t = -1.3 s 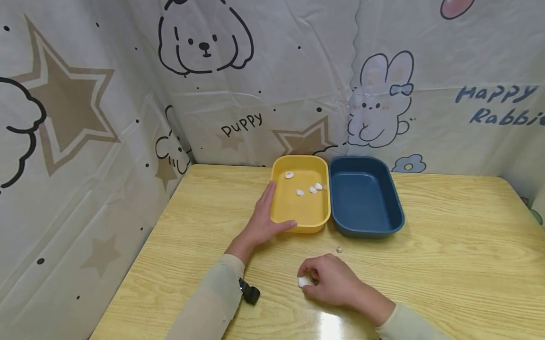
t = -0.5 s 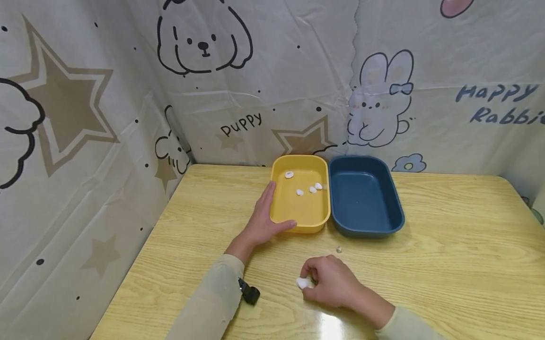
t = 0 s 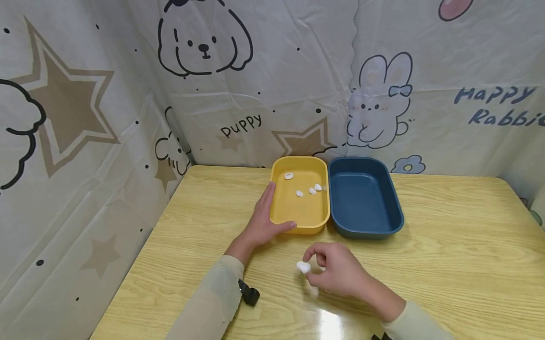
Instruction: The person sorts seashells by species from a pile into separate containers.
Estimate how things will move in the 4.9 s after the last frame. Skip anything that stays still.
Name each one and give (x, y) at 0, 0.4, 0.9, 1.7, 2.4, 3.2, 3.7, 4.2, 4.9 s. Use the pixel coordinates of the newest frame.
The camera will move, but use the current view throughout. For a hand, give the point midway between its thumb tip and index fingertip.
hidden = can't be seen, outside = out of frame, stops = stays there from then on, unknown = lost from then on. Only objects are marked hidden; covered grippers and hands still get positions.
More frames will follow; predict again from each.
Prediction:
white cowrie shell: (303, 267) (309, 240) (310, 202) (305, 171) (302, 180) stops
right hand: (305, 267) (309, 242) (312, 205) (306, 173) (306, 174) (310, 174) (319, 196) (329, 231) (340, 253)

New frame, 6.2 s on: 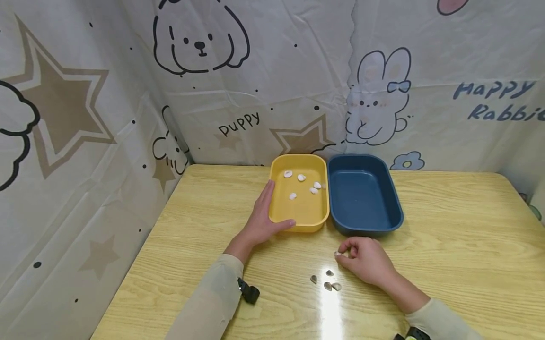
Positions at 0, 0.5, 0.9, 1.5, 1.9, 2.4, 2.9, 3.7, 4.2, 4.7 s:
small pale grey shell: (337, 254) (341, 257) (343, 255) (352, 226) (357, 191) (347, 176) (343, 179) (339, 180) stops
right hand: (337, 253) (339, 256) (342, 255) (352, 227) (355, 193) (346, 177) (344, 179) (346, 182) (343, 209) (333, 256)

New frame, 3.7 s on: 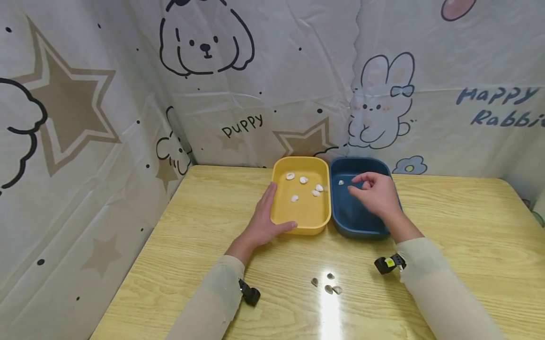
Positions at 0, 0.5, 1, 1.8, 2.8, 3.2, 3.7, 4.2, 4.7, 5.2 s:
small dark brown shell: (330, 276) (330, 276) (330, 276) (330, 276) (332, 274) (332, 276) (332, 277) (342, 254) (345, 214) (344, 186)
right hand: (348, 185) (345, 212) (335, 258) (329, 274) (328, 272) (329, 273) (331, 273) (340, 254) (345, 217) (343, 188)

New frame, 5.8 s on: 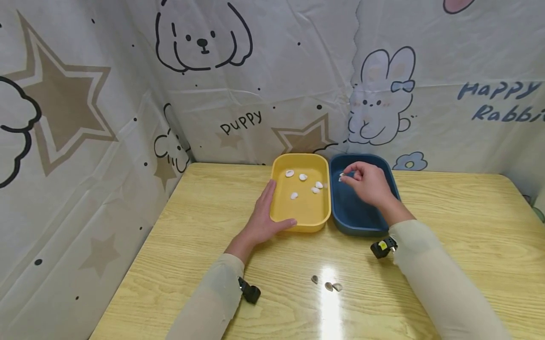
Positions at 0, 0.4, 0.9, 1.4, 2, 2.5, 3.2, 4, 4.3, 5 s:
brown and white shell: (337, 287) (337, 287) (337, 287) (337, 287) (337, 287) (337, 287) (338, 286) (344, 268) (347, 246) (353, 189)
right hand: (341, 176) (343, 178) (345, 177) (347, 197) (341, 256) (336, 281) (334, 284) (343, 266) (347, 246) (352, 192)

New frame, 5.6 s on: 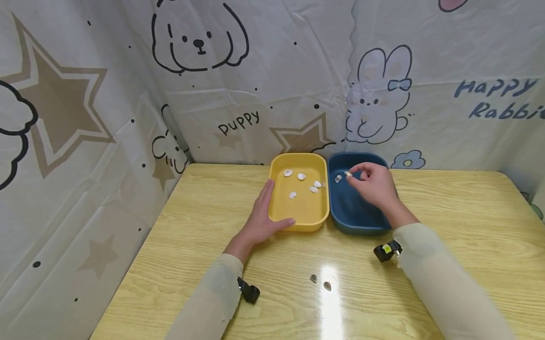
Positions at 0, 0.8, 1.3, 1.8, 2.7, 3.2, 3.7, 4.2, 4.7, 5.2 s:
brown and white shell: (348, 174) (345, 176) (340, 185) stops
grey-brown oval shell: (327, 285) (327, 285) (327, 285) (327, 285) (327, 285) (328, 287) (328, 287) (331, 288) (333, 283) (343, 244)
right hand: (346, 175) (344, 176) (343, 177) (340, 182) (329, 280) (327, 283) (326, 285) (328, 285) (333, 278) (342, 244)

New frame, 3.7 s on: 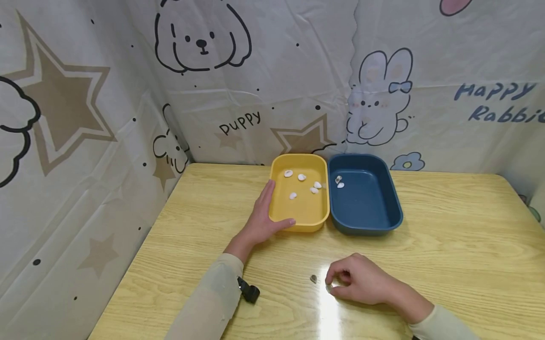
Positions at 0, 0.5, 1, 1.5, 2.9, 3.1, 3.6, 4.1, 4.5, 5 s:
grey-brown oval shell: (329, 287) (331, 288) (333, 283) (343, 244) (342, 183) stops
right hand: (326, 285) (328, 286) (333, 278) (343, 244) (339, 182) (339, 183) (341, 181) (339, 203) (328, 243) (315, 270)

